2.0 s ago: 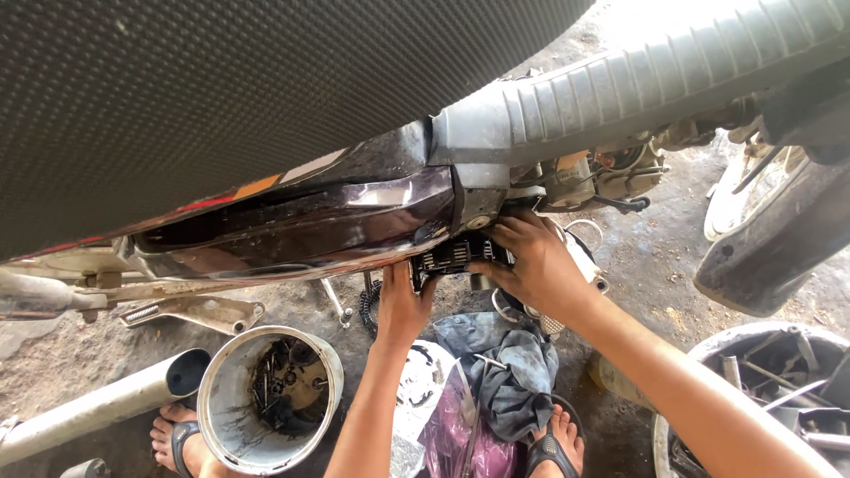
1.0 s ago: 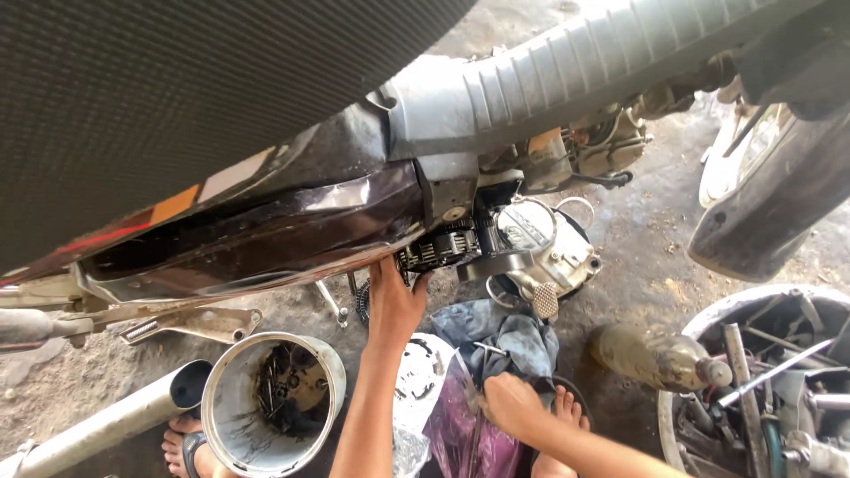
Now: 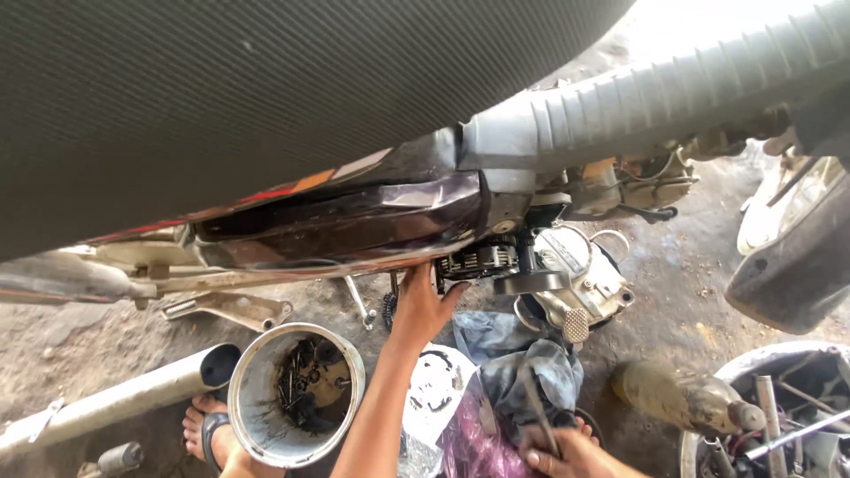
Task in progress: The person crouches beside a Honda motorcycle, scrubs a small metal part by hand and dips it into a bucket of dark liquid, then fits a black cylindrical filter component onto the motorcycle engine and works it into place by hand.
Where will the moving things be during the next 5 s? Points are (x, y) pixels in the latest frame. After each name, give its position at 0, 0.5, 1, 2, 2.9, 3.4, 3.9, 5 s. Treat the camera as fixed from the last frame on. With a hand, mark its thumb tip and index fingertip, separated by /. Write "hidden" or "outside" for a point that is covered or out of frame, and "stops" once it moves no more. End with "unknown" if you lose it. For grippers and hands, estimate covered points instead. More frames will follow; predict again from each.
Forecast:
metal T-handle socket wrench: (542, 418) (504, 376) (529, 347) (524, 296) (537, 292) (529, 292) (522, 310) (522, 315)
left hand: (461, 283)/(430, 247) (457, 282)/(431, 255) (456, 281)/(430, 252) (456, 277)/(429, 253) (455, 272)/(424, 245) (454, 272)/(421, 244) stops
right hand: (530, 451)/(534, 456) (608, 383)/(593, 353) (647, 322)/(610, 307) (621, 308)/(599, 294) (637, 309)/(594, 291) (624, 305)/(595, 289) (608, 312)/(581, 292) (587, 307)/(586, 289)

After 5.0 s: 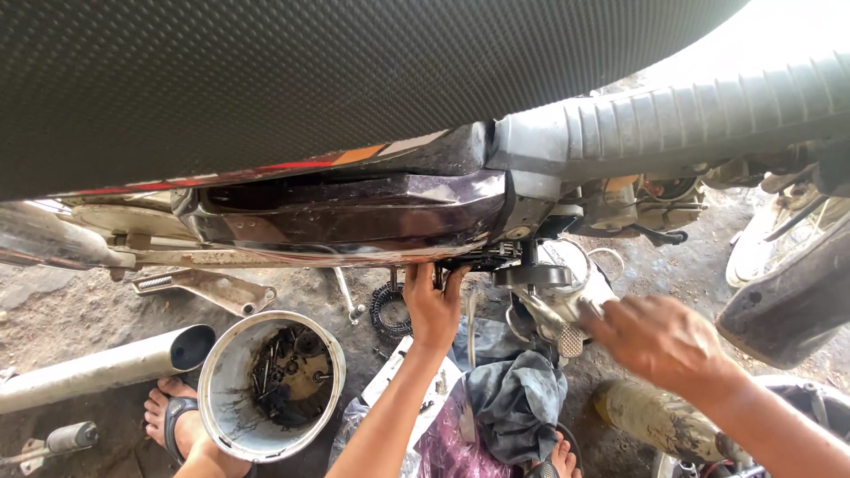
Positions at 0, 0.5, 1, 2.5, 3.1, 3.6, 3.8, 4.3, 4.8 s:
metal T-handle socket wrench: (531, 321) (515, 357) (478, 401) stops
right hand: (595, 320)/(596, 302) (562, 369)/(569, 359) (526, 381)/(532, 368) (574, 248)/(554, 245) (565, 266)/(565, 252) (539, 278)/(571, 255) (558, 279)/(593, 248) (517, 257)/(536, 252) (476, 413)/(487, 408)

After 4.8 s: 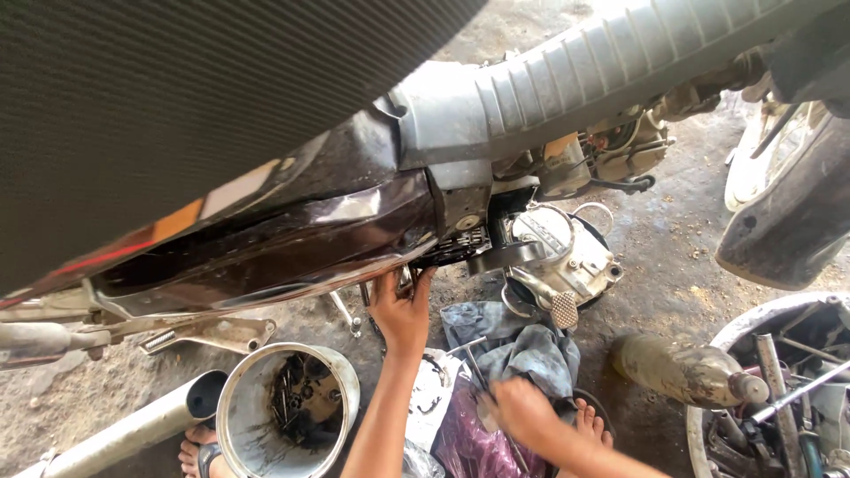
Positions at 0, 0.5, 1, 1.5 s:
metal T-handle socket wrench: (487, 392) (498, 391) (531, 405) (524, 339)
left hand: (430, 268)/(405, 254) (478, 294)/(449, 259) (477, 294)/(448, 252) (441, 277)/(424, 270)
right hand: (489, 402)/(500, 395) (498, 401)/(504, 389) (552, 433)/(553, 420) (610, 348)/(575, 319)

